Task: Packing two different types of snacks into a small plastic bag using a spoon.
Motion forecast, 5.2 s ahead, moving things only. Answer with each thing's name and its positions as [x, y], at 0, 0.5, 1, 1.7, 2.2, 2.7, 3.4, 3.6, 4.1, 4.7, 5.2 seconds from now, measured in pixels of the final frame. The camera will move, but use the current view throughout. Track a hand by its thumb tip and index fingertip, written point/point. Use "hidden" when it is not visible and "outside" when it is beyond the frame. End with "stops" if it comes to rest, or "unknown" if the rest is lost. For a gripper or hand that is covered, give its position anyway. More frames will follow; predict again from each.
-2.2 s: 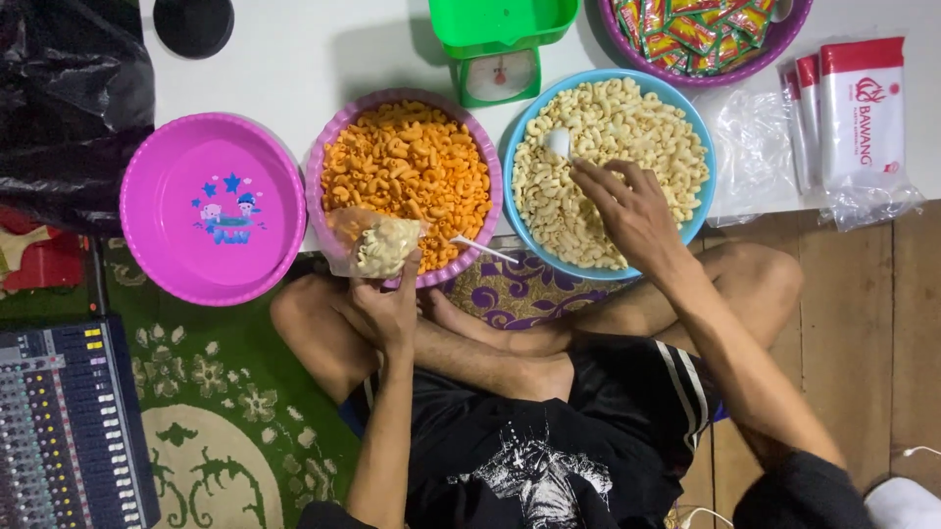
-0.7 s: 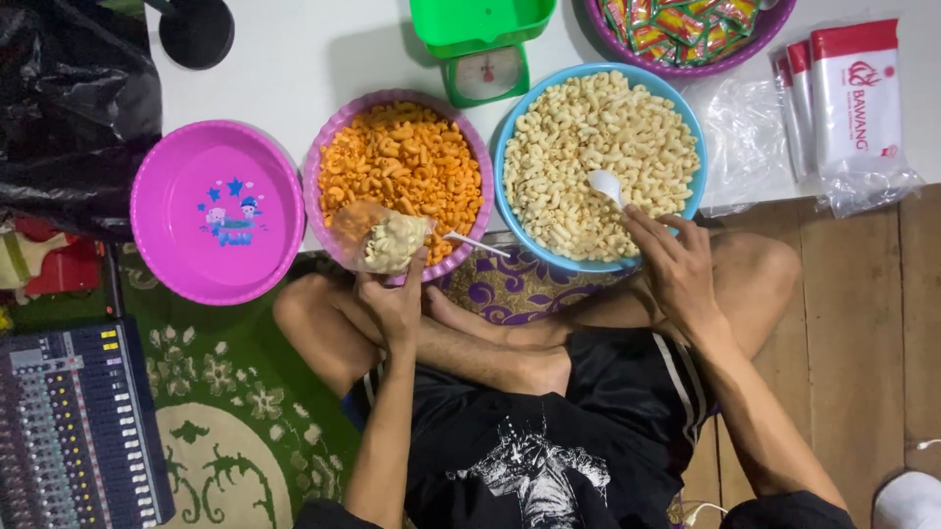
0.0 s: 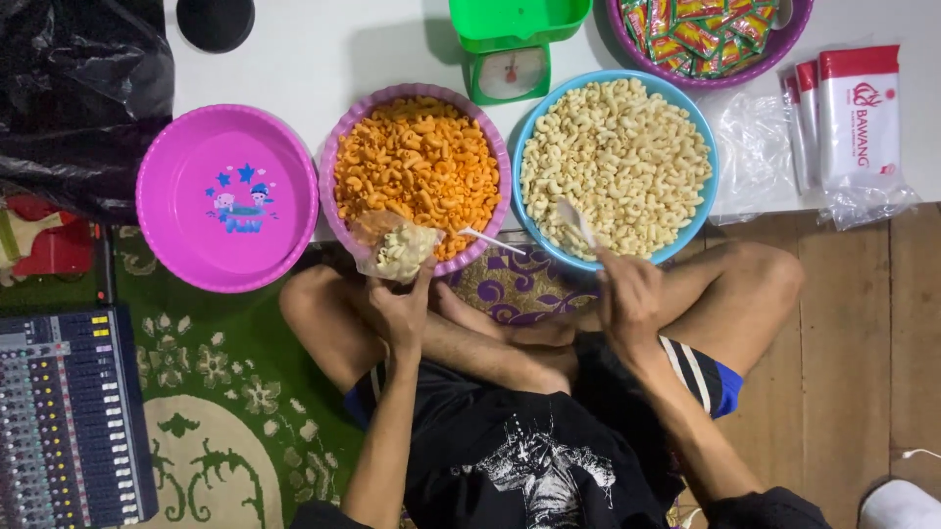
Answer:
small clear plastic bag of pale snacks: [398, 247] [401, 251] [409, 249] [425, 244] [432, 240] [435, 243] [452, 245] [466, 244] [481, 246] [474, 245] [450, 242]
white plastic spoon: [582, 226] [555, 223] [597, 186] [590, 136] [657, 127] [637, 181] [677, 200] [691, 218] [689, 217] [685, 197] [681, 208]
left hand: [441, 261]/[387, 250] [446, 263]/[392, 251] [453, 268]/[402, 255] [468, 262]/[417, 245] [472, 262]/[422, 243] [474, 263]/[421, 243] [491, 264]/[440, 239] [500, 267]/[457, 239] [512, 269]/[474, 242] [504, 271]/[462, 242] [490, 261]/[443, 235]
right hand: [602, 269]/[598, 249] [575, 260]/[567, 239] [622, 226]/[612, 210] [607, 179]/[597, 157] [671, 167]/[663, 147] [651, 225]/[643, 206] [696, 242]/[687, 223] [715, 249]/[706, 237] [718, 239]/[707, 224] [707, 218]/[697, 204] [714, 232]/[703, 219]

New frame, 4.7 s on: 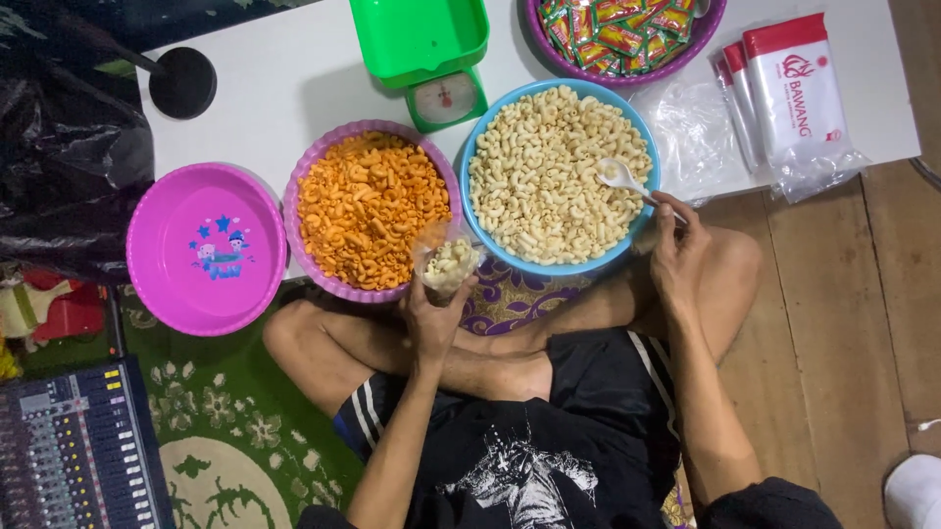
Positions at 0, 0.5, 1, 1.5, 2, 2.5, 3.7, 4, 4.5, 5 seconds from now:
small clear plastic bag of pale snacks: [447, 260] [422, 260] [389, 249] [553, 281] [541, 283] [511, 266] [389, 253] [425, 252] [531, 280] [525, 279]
white plastic spoon: [638, 188] [639, 199] [641, 211] [648, 253] [570, 278] [642, 221] [646, 220] [644, 217] [614, 266] [548, 283]
left hand: [480, 281]/[435, 258] [463, 274]/[416, 254] [431, 265]/[379, 252] [556, 308]/[540, 261] [545, 311]/[523, 261] [526, 300]/[498, 255] [433, 270]/[380, 256] [453, 273]/[418, 245] [537, 306]/[514, 265] [529, 300]/[506, 262]
right hand: [662, 206]/[650, 194] [674, 218]/[662, 207] [684, 228]/[668, 215] [699, 273]/[687, 256] [624, 323]/[603, 291] [703, 261]/[688, 250] [682, 235]/[671, 225] [685, 235]/[674, 223] [662, 288]/[649, 271] [595, 320]/[566, 306]

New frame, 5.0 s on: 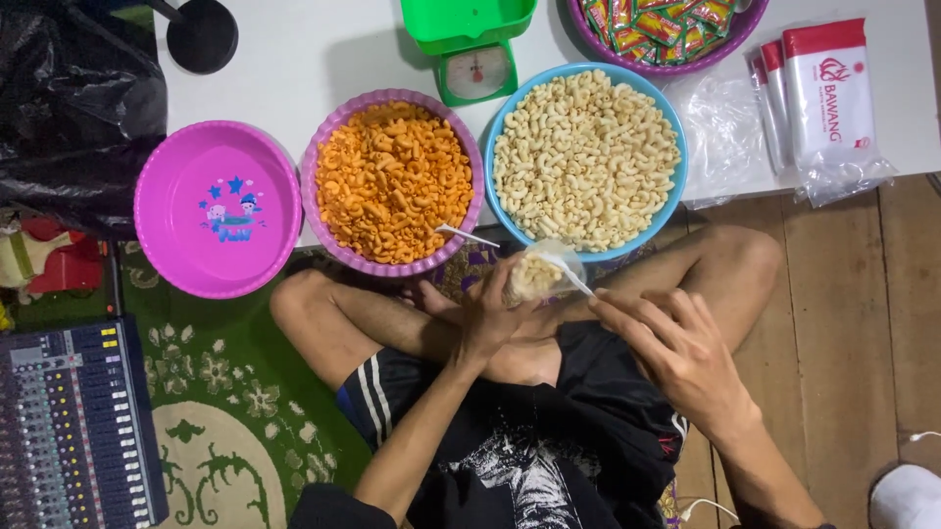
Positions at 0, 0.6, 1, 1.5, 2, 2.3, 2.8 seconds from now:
small clear plastic bag of pale snacks: [541, 273] [508, 256] [393, 242] [402, 241] [410, 239] [496, 252] [544, 274]
white plastic spoon: [573, 278] [669, 217] [653, 219] [654, 227] [660, 226] [662, 230] [577, 280]
left hand: [543, 294]/[523, 254] [523, 282]/[491, 238] [437, 259]/[384, 245] [446, 259]/[391, 246] [449, 260]/[400, 243] [512, 278]/[482, 234] [549, 301]/[527, 257]
right hand: [620, 319]/[591, 303] [712, 269]/[708, 256] [683, 243]/[668, 231] [684, 244]/[671, 235] [706, 244]/[694, 235] [708, 249]/[701, 236] [617, 314]/[599, 304]

